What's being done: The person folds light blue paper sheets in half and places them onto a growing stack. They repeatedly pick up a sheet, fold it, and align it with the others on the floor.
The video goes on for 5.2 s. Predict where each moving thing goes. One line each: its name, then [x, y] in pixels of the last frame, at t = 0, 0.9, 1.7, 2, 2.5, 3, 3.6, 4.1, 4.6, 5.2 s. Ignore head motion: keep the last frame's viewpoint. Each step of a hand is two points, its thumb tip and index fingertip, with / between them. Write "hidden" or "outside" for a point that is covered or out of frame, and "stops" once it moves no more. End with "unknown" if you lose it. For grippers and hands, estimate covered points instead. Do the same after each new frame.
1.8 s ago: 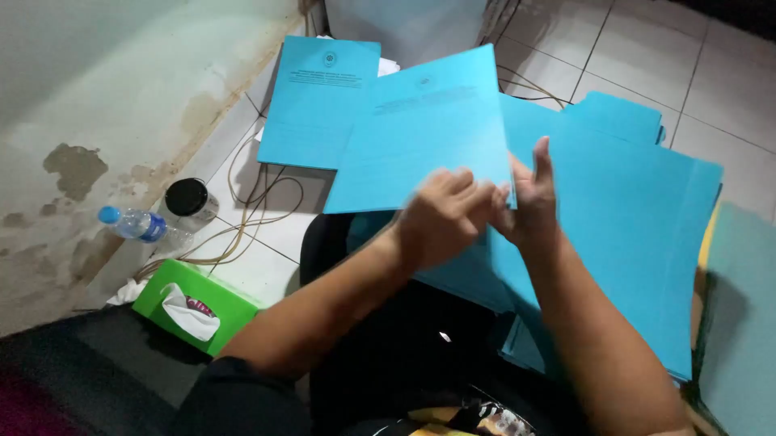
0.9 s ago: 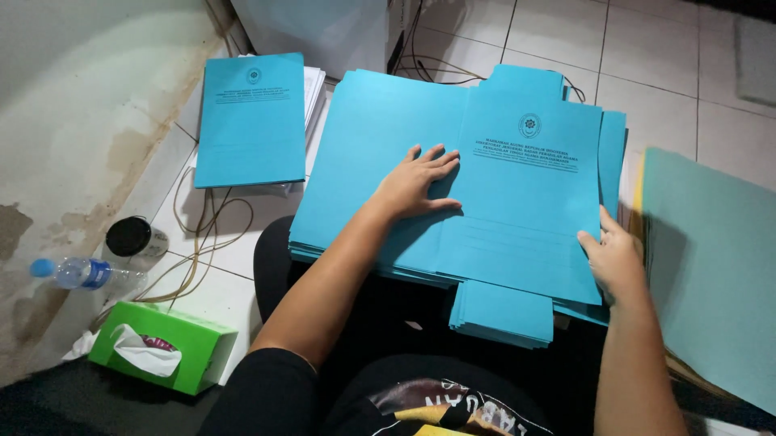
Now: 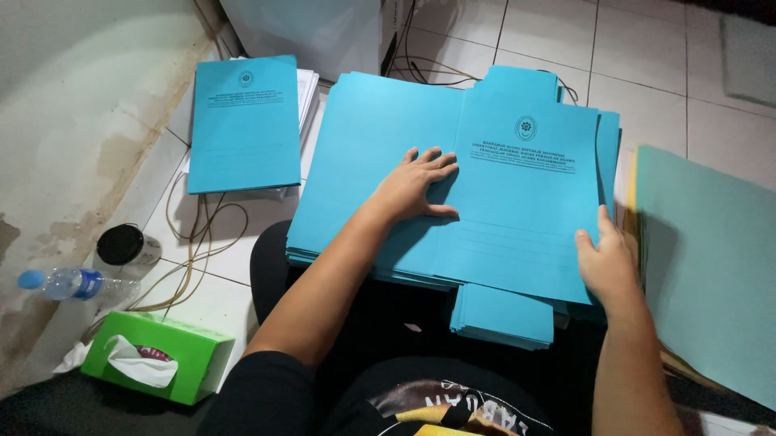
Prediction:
light blue printed paper folder: [520, 196] [529, 186] [453, 178] [455, 185] stops
left hand: [455, 218]/[457, 164] [453, 200]/[458, 166] [319, 104]/[325, 79] [469, 138]/[474, 108] [466, 145]/[471, 117] [462, 148]/[469, 120] [470, 150]/[473, 119] stops
right hand: [583, 230]/[606, 207] [599, 186]/[572, 176] [443, 212]/[451, 175] [443, 211]/[455, 178] [543, 233]/[543, 197] [577, 296]/[569, 239] [586, 180]/[597, 154] [565, 124]/[582, 99] [544, 264]/[556, 205] [501, 283]/[521, 226]

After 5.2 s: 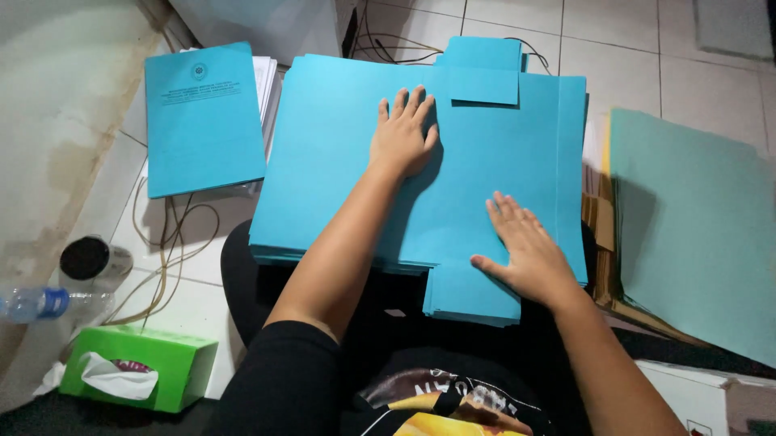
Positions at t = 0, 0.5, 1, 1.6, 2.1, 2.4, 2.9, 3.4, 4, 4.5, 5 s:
left hand: [435, 130]/[431, 100] [435, 128]/[431, 98] [435, 130]/[426, 95] [434, 129]/[425, 95] [444, 170]/[437, 134] [435, 228]/[427, 192] [527, 105]/[511, 65] [464, 81]/[458, 53] [445, 145]/[441, 112] [445, 150]/[434, 113] [445, 147]/[423, 107]
right hand: [470, 264]/[487, 204] [448, 252]/[465, 207] [440, 115]/[469, 81] [505, 96]/[535, 77] [512, 176]/[545, 146] [512, 177]/[547, 146] [511, 177]/[546, 145] [514, 176]/[548, 144] [477, 212]/[511, 172] [517, 209]/[558, 178] [422, 94]/[456, 60]

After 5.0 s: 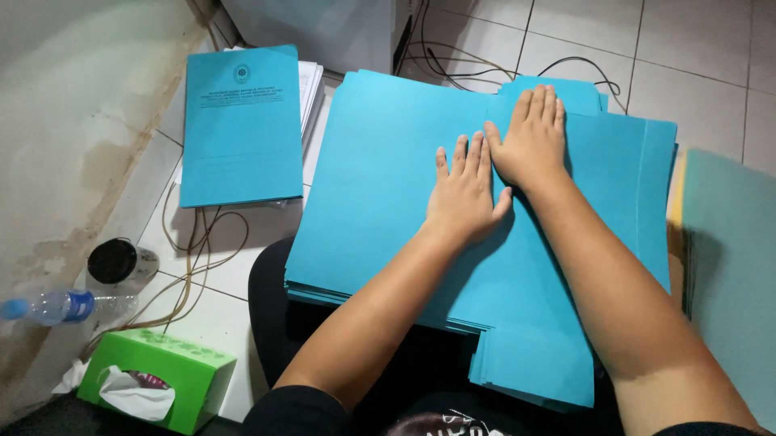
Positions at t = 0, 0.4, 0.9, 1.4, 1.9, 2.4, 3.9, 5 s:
left hand: [508, 194]/[487, 146] [505, 190]/[483, 145] [537, 290]/[534, 237] [542, 235]/[531, 194] [579, 113]/[574, 99] [493, 166]/[486, 129] [479, 165]/[475, 127] [573, 203]/[581, 156]
right hand: [486, 129]/[529, 94] [537, 133]/[578, 103] [580, 212]/[636, 191] [584, 214]/[636, 191] [587, 215]/[637, 191] [577, 213]/[632, 186] [577, 147]/[631, 132] [605, 202]/[657, 186]

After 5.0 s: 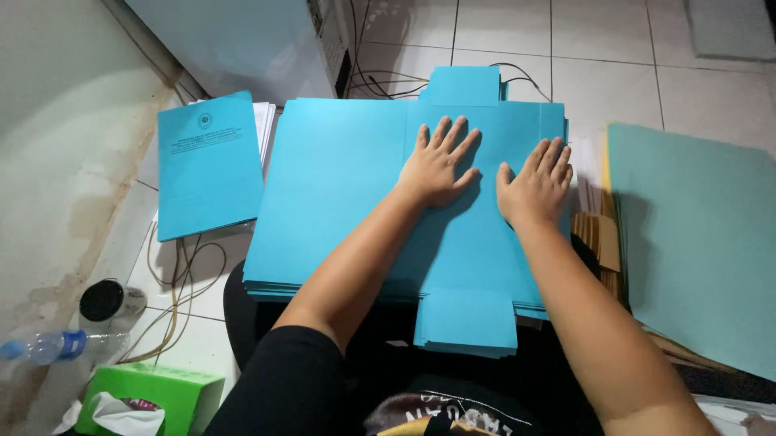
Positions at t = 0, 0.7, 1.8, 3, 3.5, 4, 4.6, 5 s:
left hand: [479, 171]/[479, 131] [416, 200]/[413, 167] [257, 203]/[248, 194] [267, 216]/[247, 198] [264, 215]/[243, 200] [226, 193]/[228, 202] [246, 240]/[233, 206] [256, 239]/[241, 214]
right hand: [505, 166]/[547, 145] [504, 169]/[548, 144] [338, 198]/[354, 156] [339, 192]/[352, 153] stops

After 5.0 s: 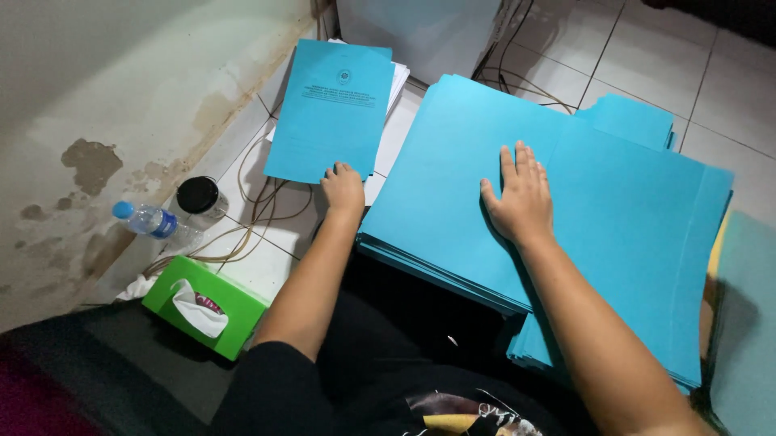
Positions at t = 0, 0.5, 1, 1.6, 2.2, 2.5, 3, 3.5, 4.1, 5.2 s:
light blue printed paper folder: [330, 117] [447, 98] [598, 232] [607, 235] [605, 232] [616, 230] [570, 218] [533, 215] stops
left hand: [349, 194]/[344, 165] [520, 210]/[559, 194] [551, 203]/[565, 174] [539, 232]/[553, 176] [536, 233]/[550, 177] [540, 229]/[550, 178] [529, 183]/[536, 155] [532, 172]/[527, 139] [558, 171]/[564, 145] [568, 191]/[572, 154]
right hand: [483, 182]/[504, 153] [574, 174]/[509, 158] [655, 296]/[684, 267] [666, 291]/[700, 271] [671, 288]/[710, 259] [739, 276]/[697, 250] [501, 267]/[521, 217] [504, 264]/[515, 224] [598, 281]/[601, 235] [652, 240]/[672, 212]

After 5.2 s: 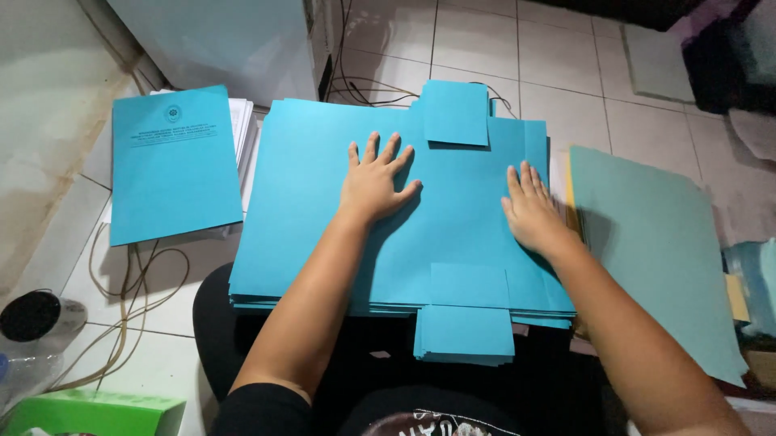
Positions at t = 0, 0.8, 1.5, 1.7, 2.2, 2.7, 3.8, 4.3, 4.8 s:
left hand: [417, 184]/[412, 149] [421, 184]/[411, 146] [420, 191]/[412, 151] [419, 190]/[412, 151] [411, 181]/[411, 149] [410, 201]/[412, 172] [417, 150]/[402, 121] [397, 246]/[385, 210] [390, 246]/[380, 211]
right hand: [505, 202]/[512, 172] [494, 279]/[499, 218] [443, 211]/[451, 176] [419, 151]/[431, 121] [451, 132]/[473, 111] [477, 225]/[510, 203] [477, 222]/[512, 196] [454, 229]/[488, 200] [368, 145]/[384, 116]

